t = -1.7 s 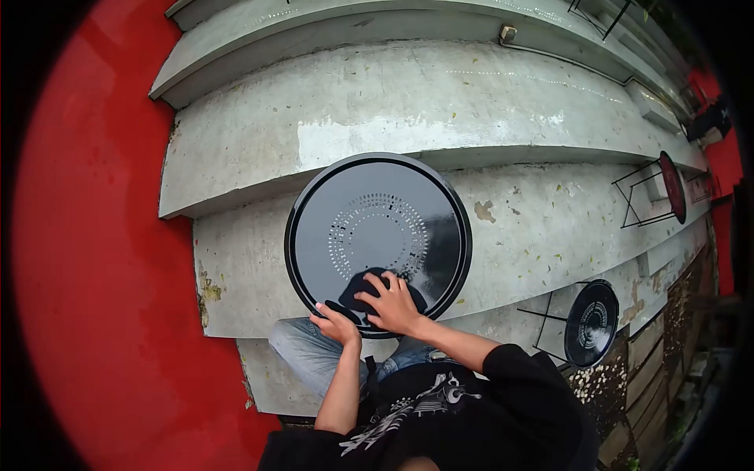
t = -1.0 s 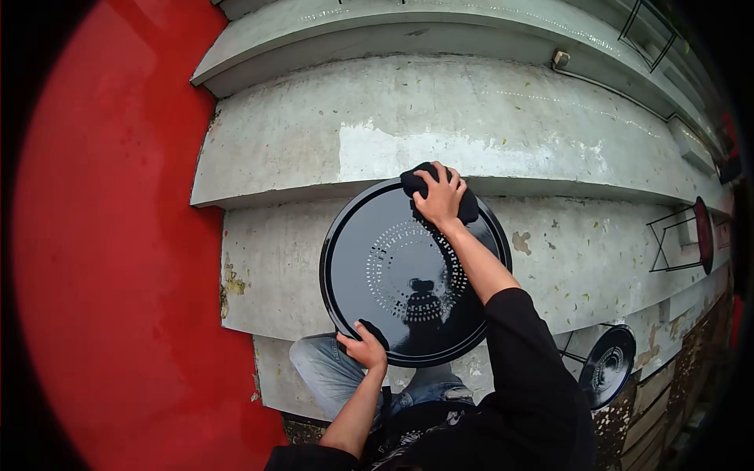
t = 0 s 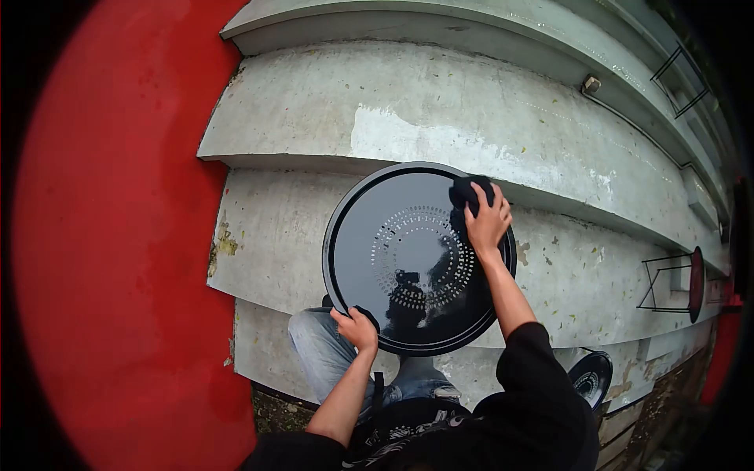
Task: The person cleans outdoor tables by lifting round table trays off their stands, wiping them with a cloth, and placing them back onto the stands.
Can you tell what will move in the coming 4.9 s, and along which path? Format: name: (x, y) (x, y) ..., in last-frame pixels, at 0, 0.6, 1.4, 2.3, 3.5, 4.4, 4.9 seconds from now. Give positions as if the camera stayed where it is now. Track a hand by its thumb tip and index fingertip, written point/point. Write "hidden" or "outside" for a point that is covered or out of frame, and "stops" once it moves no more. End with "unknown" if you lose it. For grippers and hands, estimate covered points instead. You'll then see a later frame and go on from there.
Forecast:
black cloth with blue patch: (474, 198) (410, 197) (391, 222) (367, 297) (354, 217) (355, 265) (350, 92)
round black perforated table tray: (419, 258) (417, 257) (417, 258) (416, 258) (434, 261) (444, 253) (444, 253)
left hand: (350, 309)/(337, 305) (345, 300)/(337, 301) (343, 302)/(337, 303) (339, 307)/(339, 303) (360, 308)/(347, 310) (172, 255)/(179, 257) (184, 110)/(191, 111)
right hand: (466, 208)/(472, 186) (394, 196)/(400, 181) (383, 231)/(382, 214) (368, 319)/(356, 302) (352, 235)/(344, 211) (338, 270)/(368, 260) (335, 97)/(360, 95)

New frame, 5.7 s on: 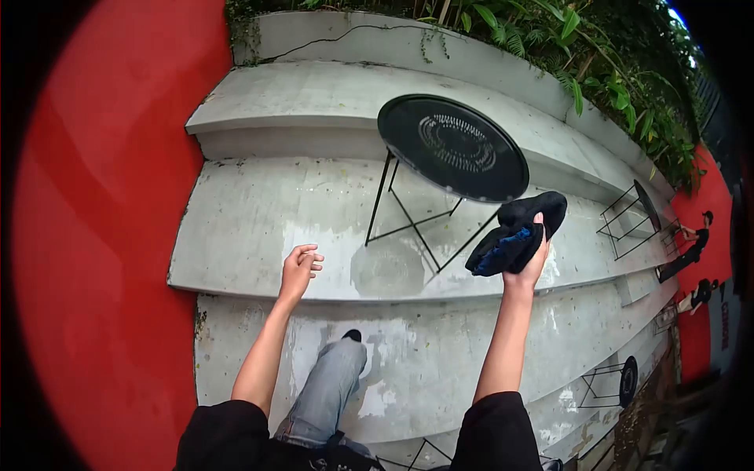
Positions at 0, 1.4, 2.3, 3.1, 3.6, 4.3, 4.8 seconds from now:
black cloth with blue patch: (516, 235) (455, 96) (440, 130) (470, 150) (459, 102) (461, 94) (498, 122)
left hand: (310, 255)/(314, 250) (386, 122)/(381, 130) (389, 118)/(383, 135) (387, 124)/(380, 139) (395, 116)/(381, 130) (387, 123)/(381, 136) (395, 119)/(385, 131)
right hand: (538, 222)/(531, 214) (445, 100)/(446, 92) (433, 139)/(435, 126) (470, 165)/(469, 143) (450, 104)/(458, 96) (455, 101)/(459, 88) (489, 127)/(500, 114)

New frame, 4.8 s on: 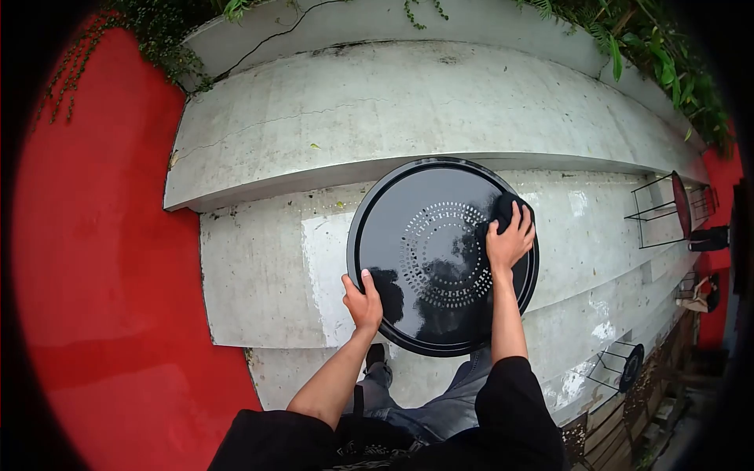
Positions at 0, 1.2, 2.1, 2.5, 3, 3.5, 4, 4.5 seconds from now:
black cloth with blue patch: (510, 217) (417, 308) (504, 407) (578, 415) (615, 433) (649, 393) (677, 357) (694, 324)
left hand: (364, 271)/(357, 275) (362, 273)/(357, 276) (401, 322)/(365, 298) (565, 449)/(586, 419) (625, 425)/(635, 422) (654, 398)/(660, 394) (676, 365)/(678, 361) (694, 328)/(696, 321)
right hand: (496, 223)/(515, 202) (413, 330)/(412, 304) (524, 407)/(514, 394) (586, 411)/(573, 398) (618, 431)/(619, 417) (645, 401)/(648, 386) (675, 367)/(678, 351) (698, 328)/(697, 317)

